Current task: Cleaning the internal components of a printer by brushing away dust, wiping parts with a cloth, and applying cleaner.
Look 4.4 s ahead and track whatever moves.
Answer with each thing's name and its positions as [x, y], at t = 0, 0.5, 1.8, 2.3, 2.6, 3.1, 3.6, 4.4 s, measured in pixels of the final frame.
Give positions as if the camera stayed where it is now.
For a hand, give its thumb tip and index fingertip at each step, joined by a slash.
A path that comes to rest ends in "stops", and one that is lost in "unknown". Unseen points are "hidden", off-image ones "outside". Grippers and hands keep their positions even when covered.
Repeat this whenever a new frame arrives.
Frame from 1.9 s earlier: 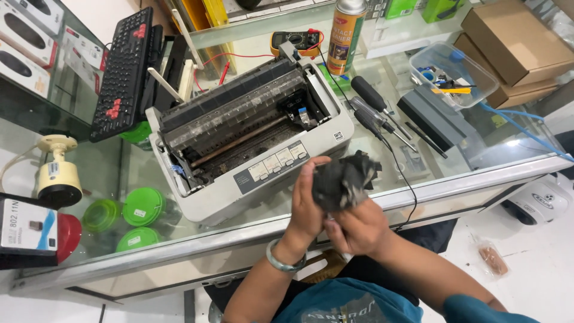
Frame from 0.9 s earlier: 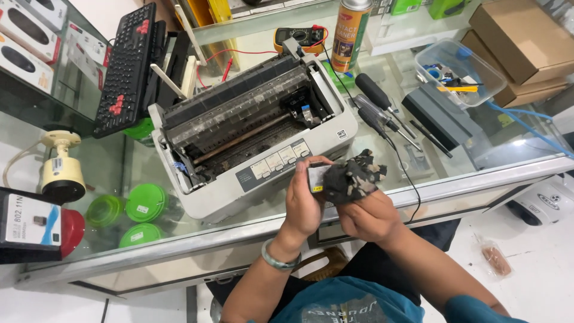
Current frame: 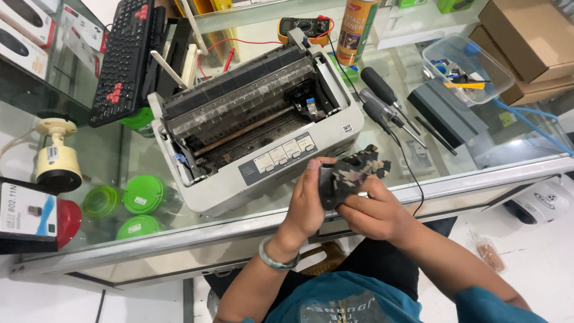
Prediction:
print head with finned metal casing: [325, 184] [327, 182] [326, 181] [337, 185] [342, 186] [345, 199] [349, 207] [351, 192]
dark camouflage cloth: [351, 178] [358, 173] [344, 181] [381, 182] [369, 186] [369, 196] [373, 194] [385, 190]
left hand: [311, 162]/[342, 163] [310, 159]/[338, 163] [316, 174]/[346, 165] [330, 204]/[332, 162] [364, 220]/[336, 165] [365, 226]/[353, 180] [368, 230]/[355, 187] [371, 208]/[346, 169]
right hand: [346, 207]/[338, 212] [354, 208]/[348, 210] [343, 168]/[338, 159] [350, 184]/[349, 171] [362, 195]/[363, 187] [350, 221]/[363, 192] [378, 199]/[365, 196] [371, 194]/[383, 184]

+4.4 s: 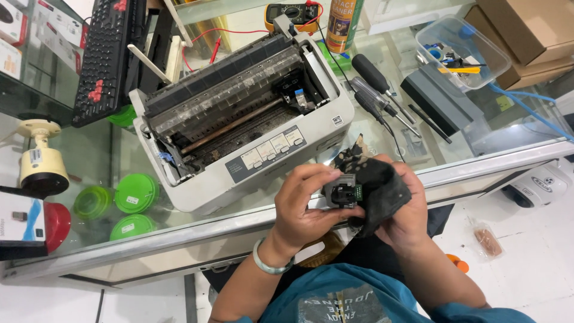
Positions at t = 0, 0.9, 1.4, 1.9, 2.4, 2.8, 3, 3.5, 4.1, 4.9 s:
print head with finned metal casing: [343, 193] [342, 198] [342, 199] [335, 182] [353, 144] [368, 123] [367, 122] [354, 135] [346, 159] [348, 175]
dark camouflage cloth: [378, 188] [376, 189] [365, 201] [348, 190] [363, 177] [351, 171] [344, 169] [356, 162] [364, 175] [351, 196]
left hand: [364, 209]/[336, 170] [364, 219]/[345, 180] [358, 220]/[341, 183] [355, 211]/[322, 160] [362, 208]/[321, 132] [312, 174]/[311, 160] [306, 156]/[294, 136] [329, 120]/[320, 122] [357, 176]/[347, 125] [333, 171]/[348, 151]
right hand: [365, 192]/[377, 182] [369, 193]/[379, 184] [350, 210]/[356, 185] [340, 205]/[342, 172] [374, 156]/[363, 143] [380, 149]/[361, 137] [375, 148]/[351, 137] [362, 140]/[358, 148] [361, 145]/[361, 168] [367, 220]/[361, 215]

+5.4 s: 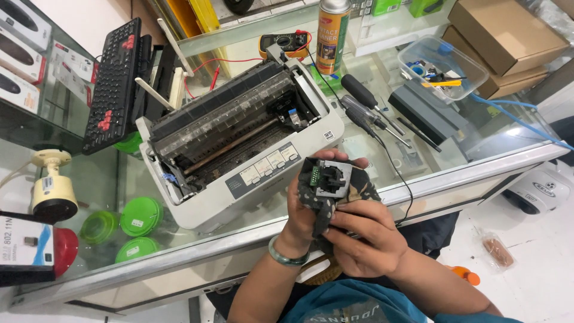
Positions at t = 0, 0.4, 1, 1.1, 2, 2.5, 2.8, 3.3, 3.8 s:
print head with finned metal casing: [330, 179] [336, 182] [331, 181] [331, 182] [333, 202] [332, 204] [329, 201] [326, 192] [326, 190]
dark camouflage cloth: [334, 197] [339, 209] [337, 200] [337, 201] [326, 218] [323, 220] [320, 220] [328, 213] [327, 210]
left hand: [313, 186]/[332, 158] [313, 174]/[336, 160] [314, 172]/[331, 156] [313, 173]/[330, 157] [323, 180]/[336, 177] [314, 181]/[335, 178] [309, 179]/[330, 176] [311, 201]/[322, 173] [319, 203]/[307, 178]
right hand: [342, 240]/[327, 232] [364, 233]/[351, 223] [334, 245]/[320, 242] [335, 245]/[320, 242] [330, 262]/[315, 257] [325, 265]/[313, 257] [327, 260]/[315, 256] [343, 250]/[333, 249] [348, 234]/[348, 224]

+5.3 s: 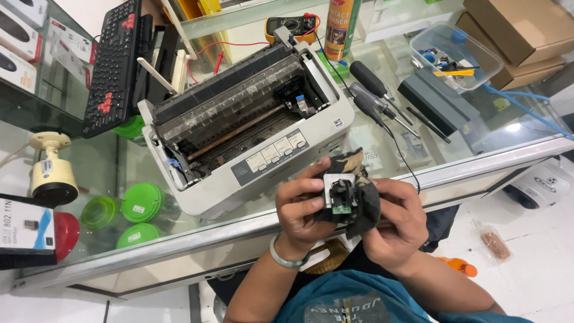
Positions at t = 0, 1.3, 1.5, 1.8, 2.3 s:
print head with finned metal casing: [340, 193] [329, 196] [330, 182] [353, 158] [395, 97]
dark camouflage cloth: [357, 193] [341, 197] [342, 190] [363, 180] [374, 149]
left hand: [345, 212]/[319, 204] [328, 202]/[320, 189] [331, 187]/[326, 174] [348, 180]/[344, 166] [344, 242]/[356, 190]
right hand: [363, 207]/[368, 197] [340, 182]/[337, 186] [345, 176]/[346, 163] [365, 183]/[361, 152] [402, 113]/[404, 95]

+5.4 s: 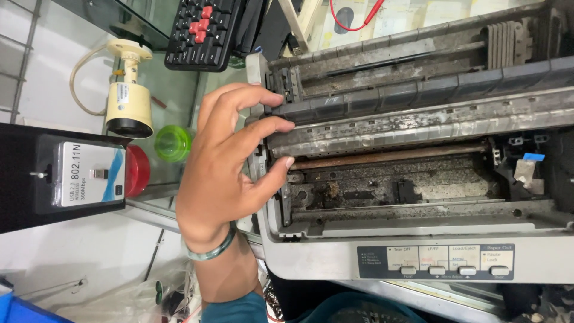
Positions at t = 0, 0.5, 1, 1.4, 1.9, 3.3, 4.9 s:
left hand: [290, 150]/[290, 125] [290, 147]/[289, 124] [295, 152]/[293, 129] [297, 157]/[298, 135] [307, 162]/[295, 139] [294, 171]/[284, 150] [256, 126]/[279, 124]

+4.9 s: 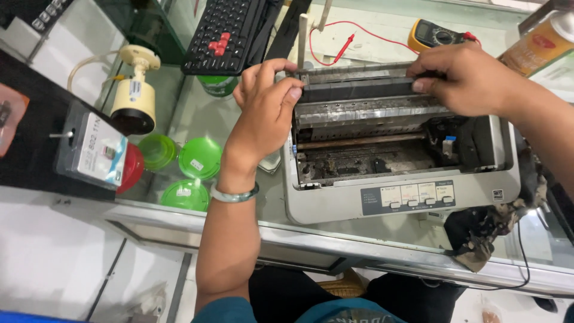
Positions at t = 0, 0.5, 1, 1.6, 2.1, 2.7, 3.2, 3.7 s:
left hand: [294, 91]/[305, 96] [303, 84]/[314, 88] [317, 71]/[318, 77] [317, 70]/[305, 81] [281, 87]/[277, 92] [261, 95]/[271, 96] [300, 80]/[295, 85] [314, 87]/[307, 81]
right hand: [419, 88]/[413, 80] [470, 83]/[473, 39] [563, 133]/[560, 117] [537, 138]/[530, 129] [539, 129]/[529, 129] [534, 131]/[517, 136] [534, 132]/[535, 128] [490, 133]/[491, 148]

